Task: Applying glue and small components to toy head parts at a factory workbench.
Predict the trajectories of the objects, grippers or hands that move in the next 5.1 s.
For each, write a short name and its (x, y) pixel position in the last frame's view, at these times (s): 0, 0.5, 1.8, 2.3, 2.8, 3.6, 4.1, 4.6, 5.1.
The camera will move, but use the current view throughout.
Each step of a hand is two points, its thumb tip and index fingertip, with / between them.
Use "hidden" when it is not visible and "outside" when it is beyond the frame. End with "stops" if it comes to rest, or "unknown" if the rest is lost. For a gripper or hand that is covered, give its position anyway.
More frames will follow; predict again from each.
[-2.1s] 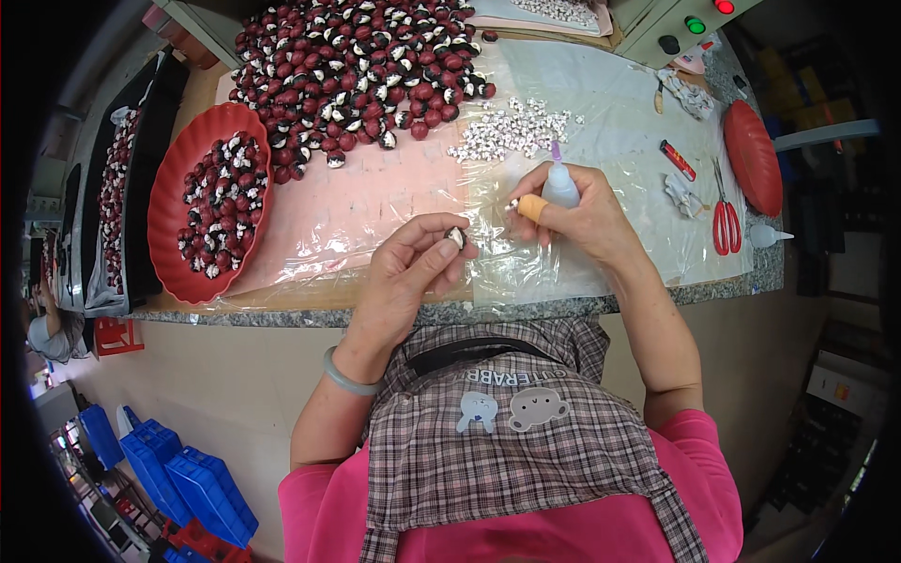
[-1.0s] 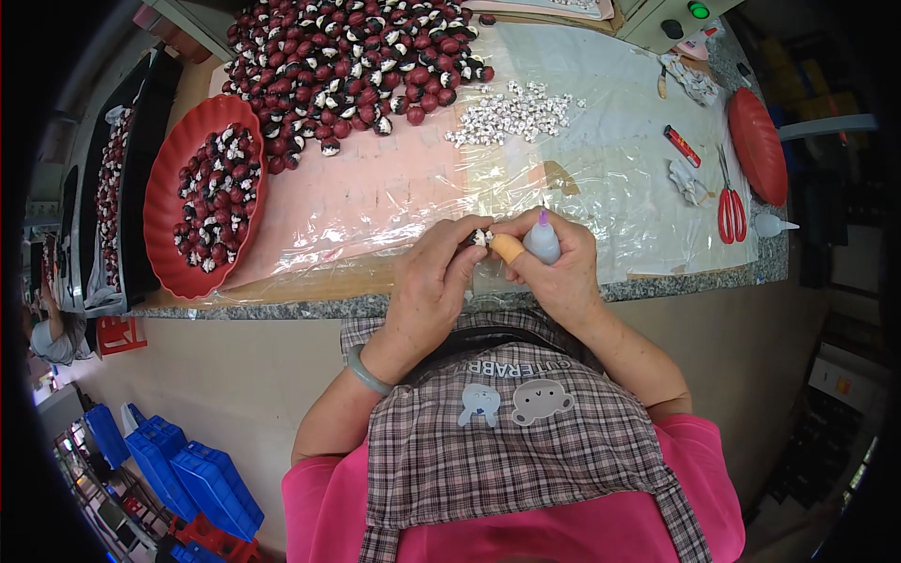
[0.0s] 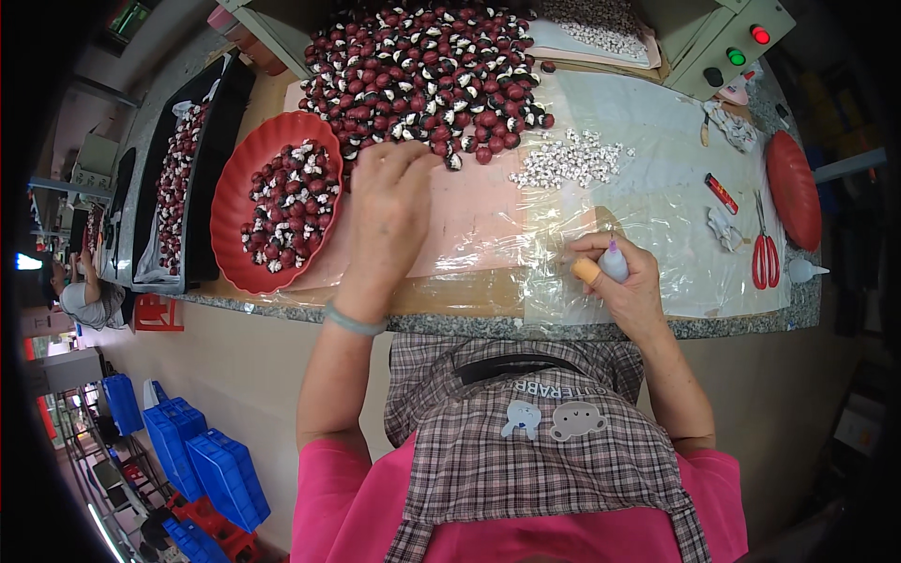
glue bottle with purple nozzle: (612, 262) (616, 264) (618, 266) (613, 270) (639, 245) (619, 176) (619, 244) (593, 275) (585, 278)
maroon, black and white toy head: (453, 162) hidden hidden (531, 264) (519, 256) (519, 253) (527, 260) (534, 269) (536, 265)
small white toy component: hidden hidden hidden hidden hidden hidden (571, 251) (546, 267) (540, 266)
left hand: (418, 179)/(429, 157) (455, 181)/(465, 163) unknown
right hand: (579, 265)/(575, 247) (582, 270)/(583, 246) (610, 273)/(626, 224) (603, 276)/(621, 228) (638, 257)/(642, 225) (612, 184)/(614, 168) (583, 252)/(581, 241) (555, 277)/(564, 266) (551, 276)/(556, 261)

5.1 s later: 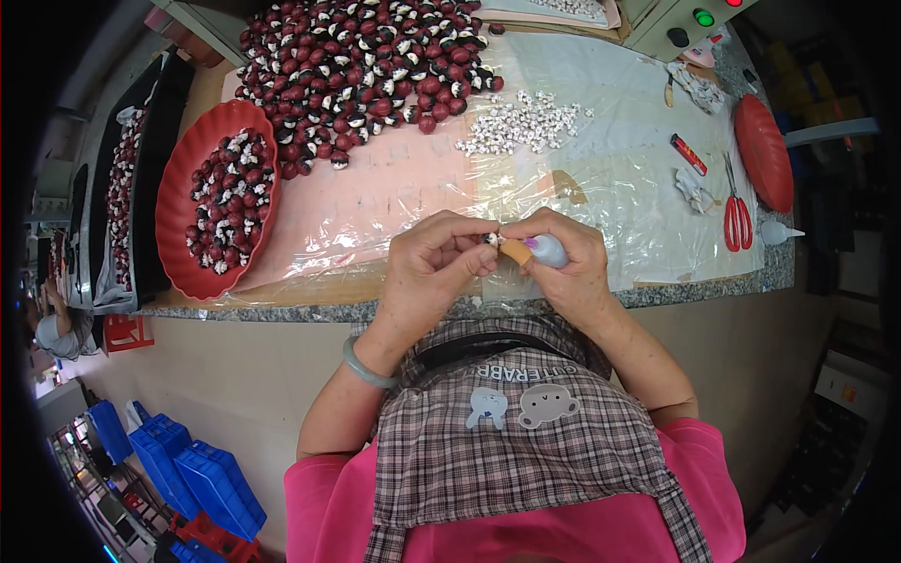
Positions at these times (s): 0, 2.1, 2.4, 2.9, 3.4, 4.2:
glue bottle with purple nozzle: (546, 249) (592, 228) (589, 230) (599, 225) (566, 164) (538, 165)
maroon, black and white toy head: hidden (487, 230) (489, 231) (475, 230) (425, 233) (415, 225)
left hand: (486, 250)/(492, 226) (477, 228)/(495, 216) (479, 229)/(497, 217) (465, 225)/(486, 218) (418, 228)/(431, 219) (408, 225)/(431, 210)
right hand: (508, 250)/(512, 233) (589, 234)/(603, 175) (586, 234)/(600, 178) (588, 237)/(605, 191) (539, 174)/(544, 156) (523, 177)/(518, 155)

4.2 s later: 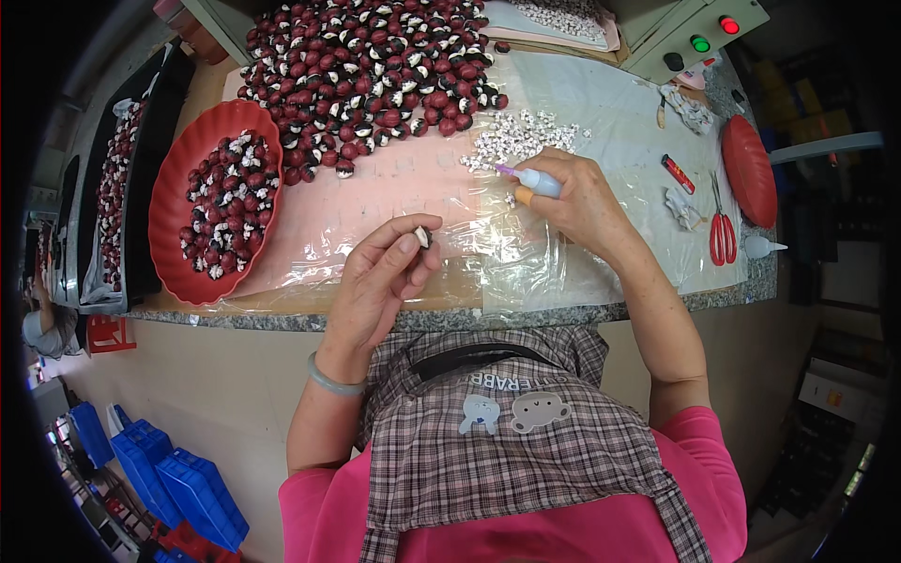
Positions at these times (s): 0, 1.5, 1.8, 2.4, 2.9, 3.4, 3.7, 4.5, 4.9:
glue bottle with purple nozzle: (538, 182) (533, 256) (557, 240) (567, 252) (564, 245) (578, 231) (583, 237) (569, 250) (587, 241)
maroon, black and white toy head: (421, 236) (472, 251) (265, 197) hidden hidden hidden hidden hidden hidden
maroon, black and white toy head: (345, 167) (345, 167) (345, 167) (349, 168) (401, 198) (465, 237) (472, 241) (475, 246) (467, 244)
small white toy component: (510, 198) (480, 250) (273, 194) hidden hidden hidden hidden hidden hidden
left hand: (415, 236)/(436, 222) (469, 262)/(481, 235) (259, 208)/(259, 177) (349, 174)/(348, 166) (361, 189)/(366, 173) (451, 238)/(466, 212) (464, 251)/(474, 222) (473, 253)/(480, 228) (462, 251)/(472, 226)
right hand: (523, 193)/(519, 171) (490, 254)/(496, 252) (514, 245)/(509, 219) (527, 255)/(524, 238) (539, 255)/(542, 222) (571, 238)/(570, 203) (574, 245)/(586, 193) (556, 260)/(574, 204) (574, 254)/(586, 212)

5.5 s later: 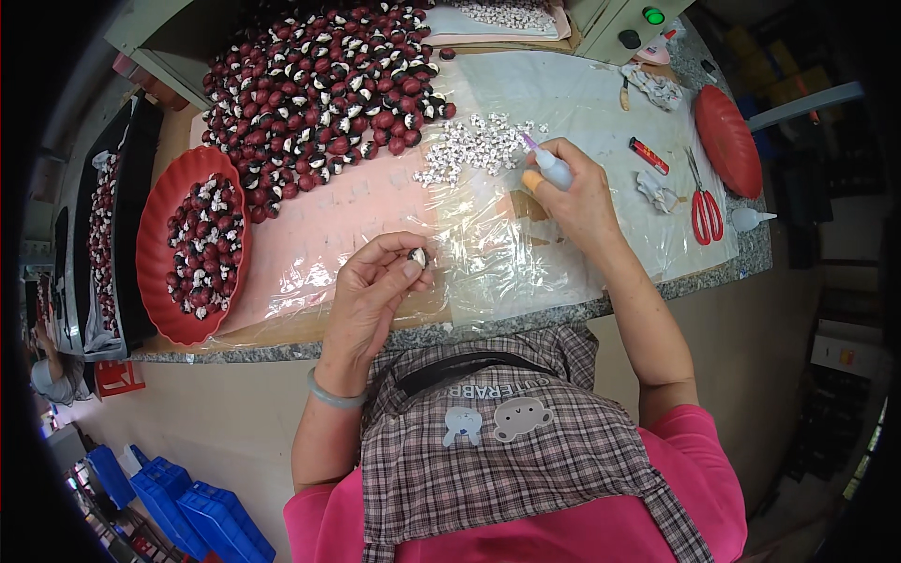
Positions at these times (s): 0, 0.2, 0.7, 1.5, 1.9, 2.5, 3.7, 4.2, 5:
glue bottle with purple nozzle: (552, 167) (535, 160) (546, 157) (534, 236) (518, 258) (512, 282) (538, 257) (539, 248) (550, 246)
maroon, black and white toy head: (417, 258) (418, 258) (419, 258) (440, 264) (448, 270) (454, 274) hidden hidden hidden
maroon, black and white toy head: hidden hidden hidden hidden hidden hidden hidden (386, 156) (443, 260)
small white toy component: hidden hidden hidden (479, 256) (466, 266) (462, 275) hidden hidden hidden
left hand: (415, 265)/(421, 242) (415, 265)/(421, 242) (417, 264)/(423, 242) (437, 268)/(451, 238) (448, 276)/(455, 249) (454, 284)/(457, 256) (405, 133)/(434, 109) (380, 163)/(384, 140) (436, 269)/(446, 241)
right hand: (530, 177)/(537, 163) (520, 168)/(529, 157) (532, 166)/(528, 149) (492, 252)/(484, 244) (476, 271)/(473, 258) (471, 291)/(478, 274) (499, 263)/(495, 246) (514, 259)/(519, 226) (535, 257)/(547, 205)

